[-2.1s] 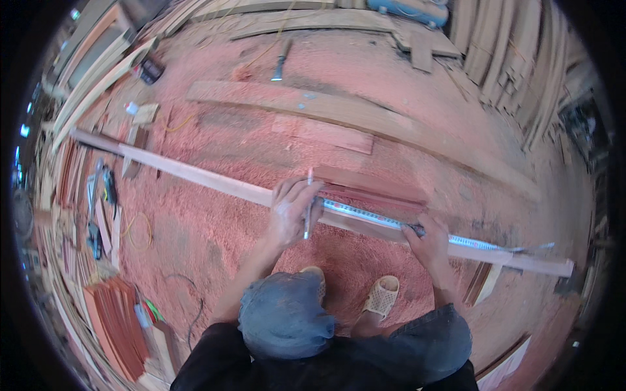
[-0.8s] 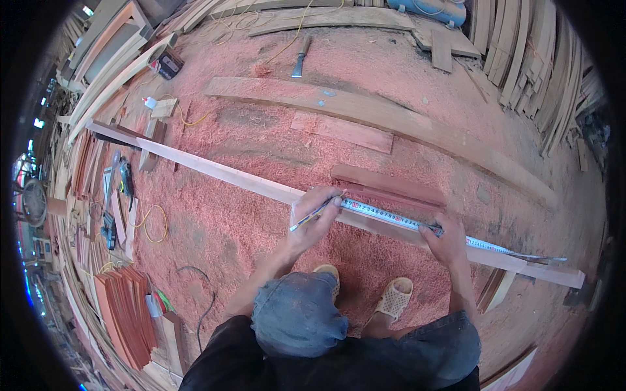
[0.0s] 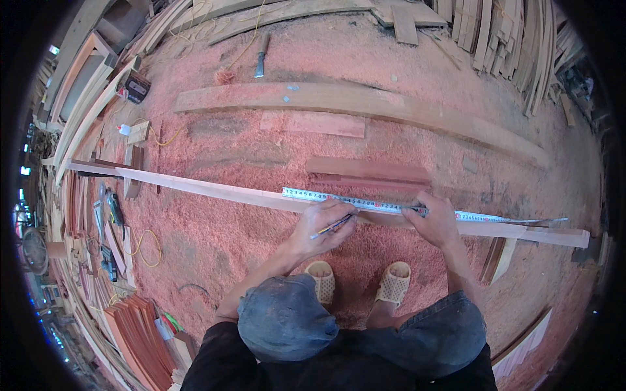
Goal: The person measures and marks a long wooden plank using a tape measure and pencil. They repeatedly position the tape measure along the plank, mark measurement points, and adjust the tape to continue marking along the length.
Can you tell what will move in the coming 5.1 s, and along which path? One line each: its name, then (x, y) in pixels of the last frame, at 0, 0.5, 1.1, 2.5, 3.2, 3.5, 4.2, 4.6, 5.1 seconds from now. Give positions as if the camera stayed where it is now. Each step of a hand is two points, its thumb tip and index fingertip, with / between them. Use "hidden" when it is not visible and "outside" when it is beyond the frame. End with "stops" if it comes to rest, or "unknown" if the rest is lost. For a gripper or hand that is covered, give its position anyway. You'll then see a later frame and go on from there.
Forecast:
blue-white measuring tape strip: (399, 208) (399, 209) (397, 205) (414, 207) (414, 212) (415, 211) (415, 210) (421, 215) (487, 195)
yellow and black pencil: (334, 225) (336, 226) (336, 226) (315, 206) (323, 207) (322, 207) (322, 206) (324, 205) (315, 205)
left hand: (352, 222)/(353, 211) (354, 223)/(355, 212) (353, 220)/(357, 209) (324, 199)/(327, 191) (330, 202)/(335, 192) (331, 201)/(334, 192) (329, 200)/(333, 191) (331, 203)/(336, 191) (324, 197)/(328, 189)
right hand: (404, 213)/(416, 209) (405, 213)/(415, 209) (404, 210)/(415, 207) (424, 212)/(432, 208) (428, 216)/(435, 210) (427, 214)/(436, 211) (429, 216)/(430, 209) (435, 224)/(443, 220) (503, 198)/(520, 187)

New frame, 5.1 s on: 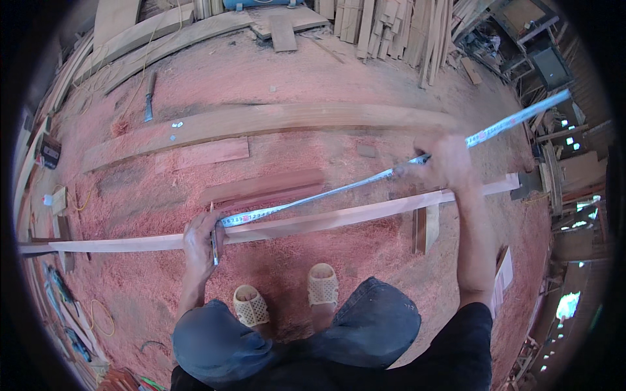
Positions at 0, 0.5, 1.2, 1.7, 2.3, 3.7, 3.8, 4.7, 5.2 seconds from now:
blue-white measuring tape strip: (377, 177) (331, 218) (292, 212) (302, 210) (353, 207) (293, 214) stops
yellow and black pencil: (214, 236) (221, 234) (222, 234) (220, 234) (219, 233) (225, 234) (226, 234) (212, 233) (263, 248)
left hand: (220, 226)/(221, 216) (229, 229)/(228, 219) (229, 228)/(229, 217) (226, 228)/(225, 218) (226, 225)/(225, 217) (231, 227)/(231, 219) (232, 228)/(231, 219) (222, 224)/(219, 209) (279, 238)/(279, 228)
right hand: (397, 174)/(415, 158) (362, 201)/(371, 187) (299, 216)/(312, 207) (297, 217)/(314, 206) (388, 203)/(400, 196) (299, 215)/(313, 209) (299, 215)/(313, 209) (295, 217)/(309, 210) (294, 217)/(308, 210)

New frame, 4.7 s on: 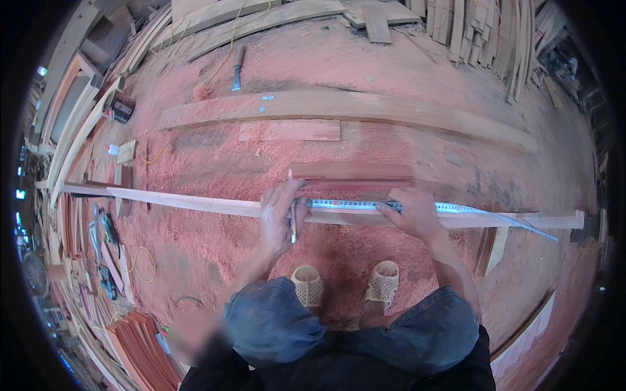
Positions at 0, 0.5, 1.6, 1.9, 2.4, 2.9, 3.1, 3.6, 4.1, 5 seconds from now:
blue-white measuring tape strip: (377, 205) (375, 205) (382, 205) (378, 205) (380, 206) (414, 208) stops
yellow and black pencil: (292, 207) (342, 232) (342, 231) (346, 230) (303, 205) (329, 210) (330, 211) (325, 209) (328, 209) (314, 205)
left hand: (305, 201)/(306, 186) (360, 226)/(363, 216) (360, 224)/(362, 215) (362, 224)/(363, 214) (319, 201)/(320, 192) (341, 207)/(343, 199) (344, 207)/(347, 199) (338, 205)/(342, 198) (341, 205)/(344, 197) (328, 197)/(333, 182)
right hand: (378, 208)/(392, 205) (377, 209)/(392, 204) (374, 209)/(388, 203) (375, 209)/(389, 204) (375, 209)/(390, 204) (418, 211)/(430, 205) (421, 212)/(435, 205) (415, 210)/(429, 205) stops

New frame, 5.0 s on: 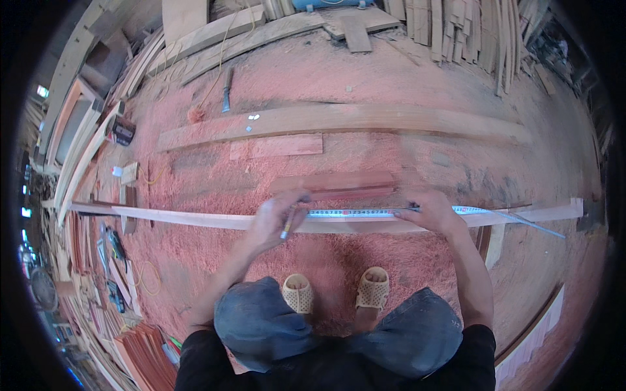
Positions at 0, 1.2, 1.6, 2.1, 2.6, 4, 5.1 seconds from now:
blue-white measuring tape strip: (391, 212) (390, 217) (390, 217) (390, 217) (389, 216) (416, 213) (414, 215)
yellow and black pencil: (291, 216) (353, 243) (354, 242) (352, 242) (343, 242) (332, 223) (386, 242)
left hand: (305, 208)/(308, 193) (366, 235)/(370, 224) (367, 235)/(370, 223) (366, 235)/(369, 223) (358, 228)/(361, 219) (343, 216)/(346, 212) (396, 233)/(401, 223)
right hand: (395, 215)/(409, 207) (395, 219)/(411, 213) (395, 220)/(412, 214) (395, 219)/(412, 214) (393, 218)/(410, 213) (423, 218)/(436, 212) (418, 218)/(432, 210)

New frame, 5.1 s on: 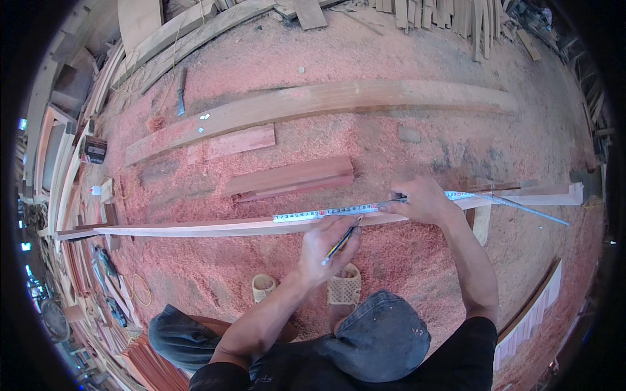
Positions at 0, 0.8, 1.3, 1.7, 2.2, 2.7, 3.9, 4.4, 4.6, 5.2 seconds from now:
blue-white measuring tape strip: (377, 207) (375, 211) (375, 208) (375, 207) (375, 207) (374, 208) (393, 206) (410, 202) stops
yellow and black pencil: (341, 242) (339, 246) (338, 243) (276, 226) (301, 236) (338, 239) (288, 221) (314, 218) stops
left hand: (353, 232)/(356, 220) (355, 236)/(356, 223) (352, 234)/(354, 222) (294, 221)/(295, 211) (318, 223)/(320, 208) (354, 232)/(355, 220) (302, 219)/(305, 210) (324, 214)/(328, 206) stops
right hand: (381, 210)/(399, 199) (383, 214)/(391, 197) (383, 211)/(395, 197) (382, 211)/(397, 200) (382, 210)/(397, 200) (380, 209)/(399, 200) (399, 209)/(413, 196) (417, 206)/(432, 196) stops

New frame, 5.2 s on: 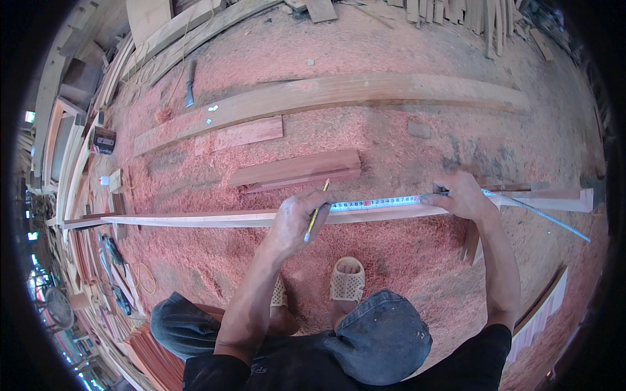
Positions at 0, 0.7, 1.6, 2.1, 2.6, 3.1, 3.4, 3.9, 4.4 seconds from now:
blue-white measuring tape strip: (417, 199) (414, 199) (414, 200) (414, 200) (415, 199) (417, 192) (425, 192) (364, 290) (386, 295)
yellow and black pencil: (317, 211) (367, 229) (372, 227) (372, 227) (372, 227) (305, 155) (210, 152) (273, 206) (282, 207)
left hand: (327, 207)/(330, 202) (383, 225)/(387, 213) (387, 221)/(390, 214) (388, 224)/(389, 212) (388, 220)/(391, 212) (325, 149)/(329, 140) (234, 153)/(240, 134) (286, 217)/(288, 201) (286, 218)/(293, 200)
right hand: (425, 204)/(440, 192) (421, 203)/(437, 194) (418, 203)/(440, 194) (419, 203)/(435, 194) (420, 202)/(434, 193) (423, 196)/(440, 190) (430, 206)/(454, 213) (363, 293)/(378, 299) (383, 296)/(395, 306)

